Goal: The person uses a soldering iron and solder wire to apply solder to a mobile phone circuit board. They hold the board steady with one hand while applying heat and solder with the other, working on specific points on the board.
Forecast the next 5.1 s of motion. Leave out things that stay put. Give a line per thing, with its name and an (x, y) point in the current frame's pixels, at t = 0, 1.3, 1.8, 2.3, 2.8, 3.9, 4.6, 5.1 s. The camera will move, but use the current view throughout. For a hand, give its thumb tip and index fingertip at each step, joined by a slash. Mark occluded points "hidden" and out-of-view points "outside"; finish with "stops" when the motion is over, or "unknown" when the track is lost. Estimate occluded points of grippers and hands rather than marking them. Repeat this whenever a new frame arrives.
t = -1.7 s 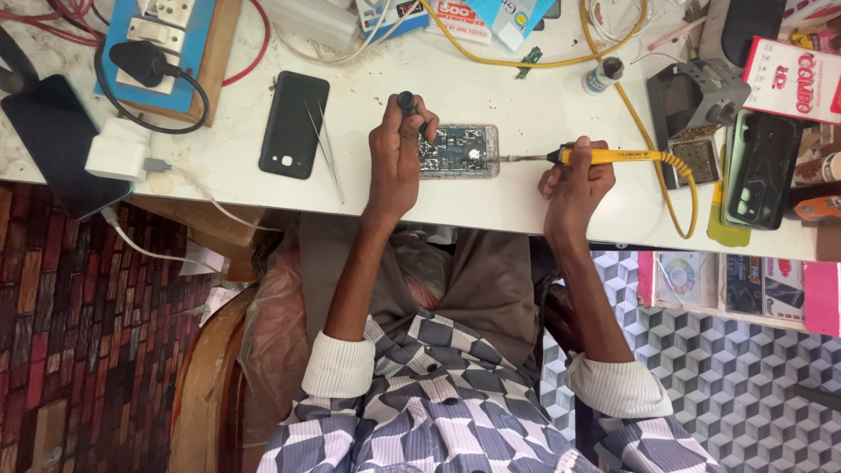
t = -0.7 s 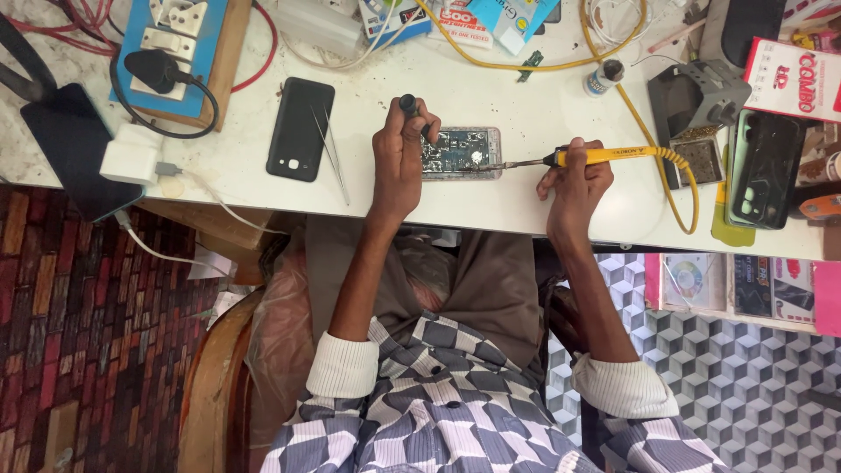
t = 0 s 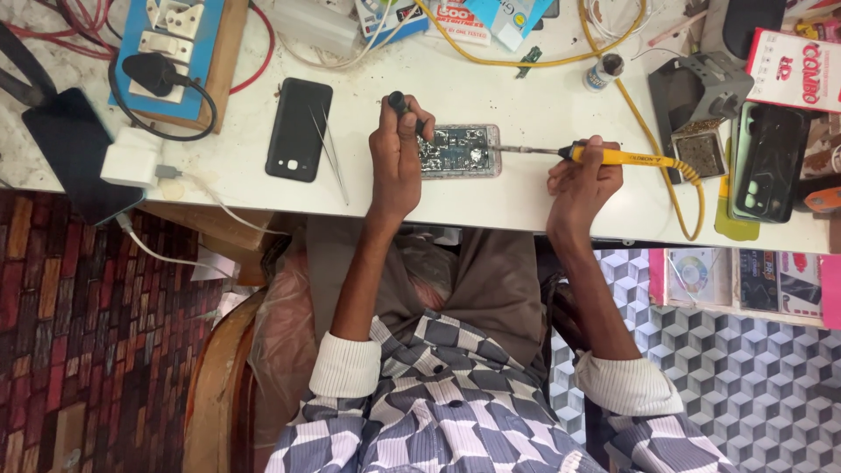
yellow soldering iron: (586, 155) (584, 157) (581, 155) (589, 160) (590, 166) (596, 169) (589, 170) (585, 170)
left hand: (408, 109)/(422, 118) (411, 112)/(423, 123) (415, 111)/(426, 119) (411, 110)/(422, 113) (425, 107)/(434, 119) (416, 108)/(424, 123) stops

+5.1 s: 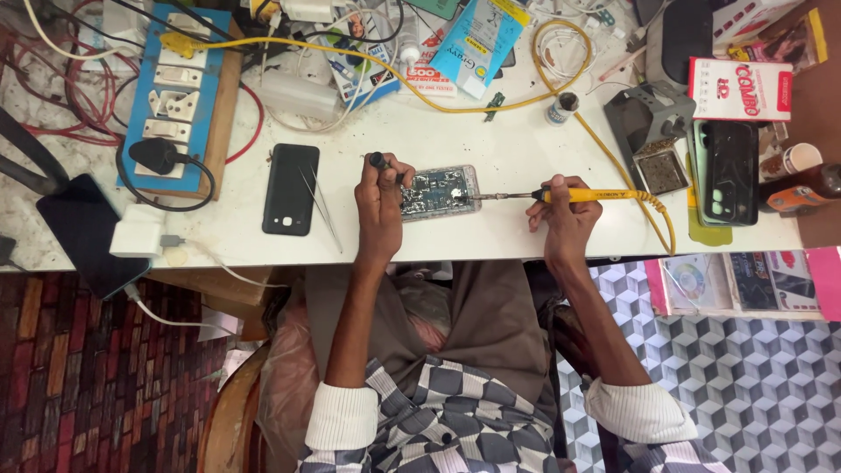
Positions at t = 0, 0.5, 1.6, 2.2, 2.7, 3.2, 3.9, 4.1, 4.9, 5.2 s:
yellow soldering iron: (559, 196) (559, 196) (550, 200) (545, 201) (546, 201) (544, 200) (544, 200) (543, 202) (552, 204) (553, 205)

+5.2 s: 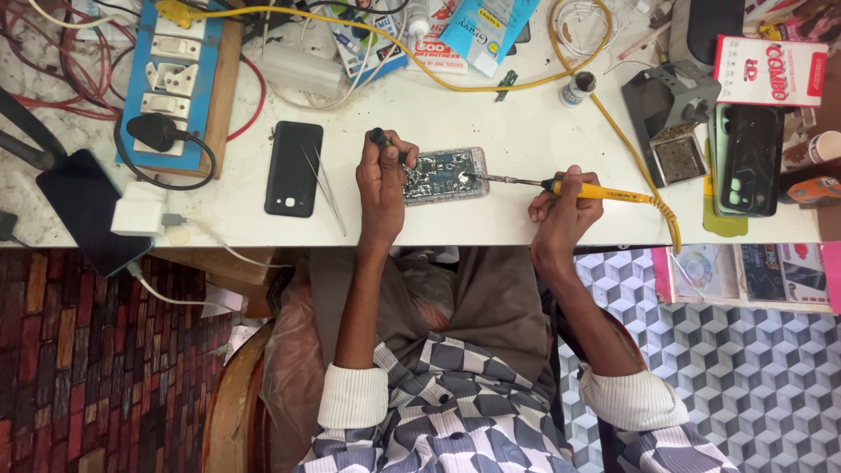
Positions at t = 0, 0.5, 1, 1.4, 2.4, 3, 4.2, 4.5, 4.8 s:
dark green-handled screwdriver: (384, 143) (386, 143) (387, 145) (388, 146) (394, 151) stops

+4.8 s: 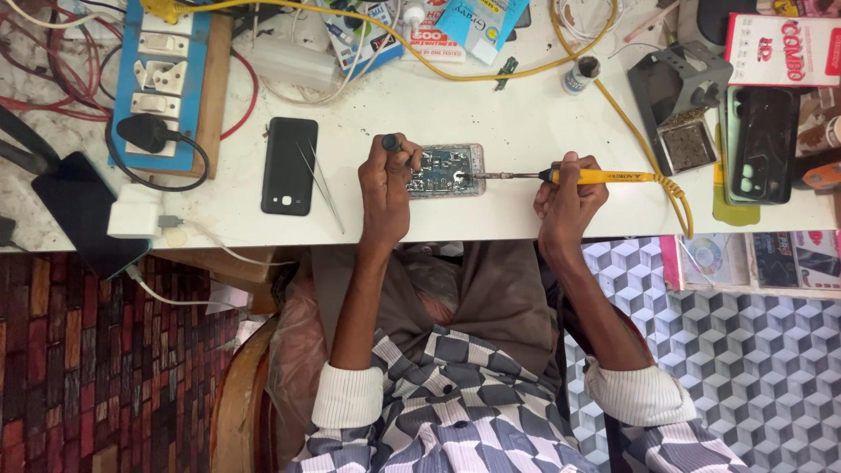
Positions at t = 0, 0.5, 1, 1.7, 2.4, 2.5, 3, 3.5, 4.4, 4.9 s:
yellow soldering iron: (566, 176) (569, 176) (571, 177) (556, 179) (557, 176) (557, 176) (558, 176) (557, 180) (601, 156) (621, 169)
dark green-handled screwdriver: (396, 150) (396, 149) (397, 151) (393, 150) (392, 148) (392, 148) (390, 147) (391, 146) (412, 163) (420, 147)
left hand: (399, 146)/(414, 154) (398, 145)/(413, 153) (400, 147)/(416, 152) (397, 148)/(411, 156) (396, 146)/(409, 154) (396, 147)/(409, 153) (395, 145)/(408, 153) (397, 144)/(408, 150) (417, 159)/(429, 163) (426, 146)/(433, 153)
right hand: (573, 154)/(565, 180) (575, 154)/(568, 181) (578, 155)/(570, 181) (559, 158)/(549, 176) (560, 157)/(548, 173) (561, 157)/(550, 173) (560, 156)/(549, 173) (562, 158)/(550, 179) (611, 145)/(599, 140) (642, 148)/(617, 162)

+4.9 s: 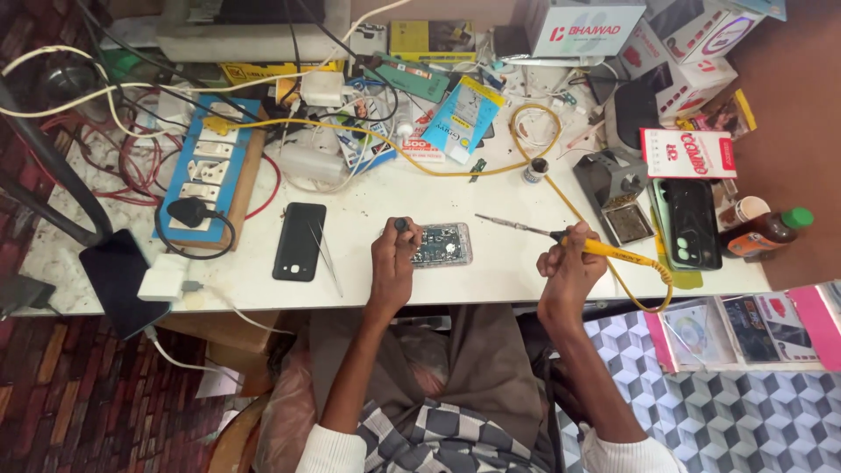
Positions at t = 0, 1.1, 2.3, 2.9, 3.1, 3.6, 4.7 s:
yellow soldering iron: (573, 240) (552, 248) (540, 250) stops
right hand: (585, 222)/(569, 235) (558, 236)/(542, 242) (542, 236)/(529, 246) stops

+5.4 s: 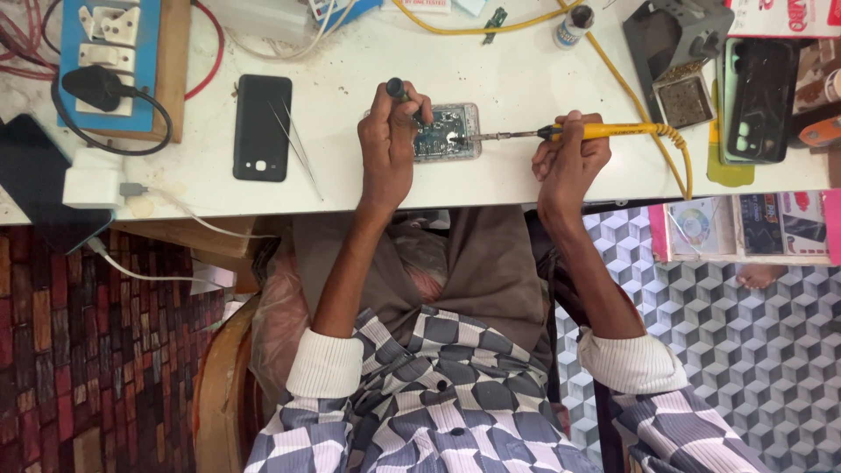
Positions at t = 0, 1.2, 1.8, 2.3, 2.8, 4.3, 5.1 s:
dark green-handled screwdriver: (402, 97) (398, 91) (395, 90) (395, 91) (395, 91) (419, 95) (408, 89)
left hand: (406, 95)/(420, 104) (405, 86)/(419, 94) (405, 87)/(418, 96) (403, 87)/(418, 94) (405, 88)/(417, 95) (425, 89)/(432, 97) (416, 88)/(425, 97)

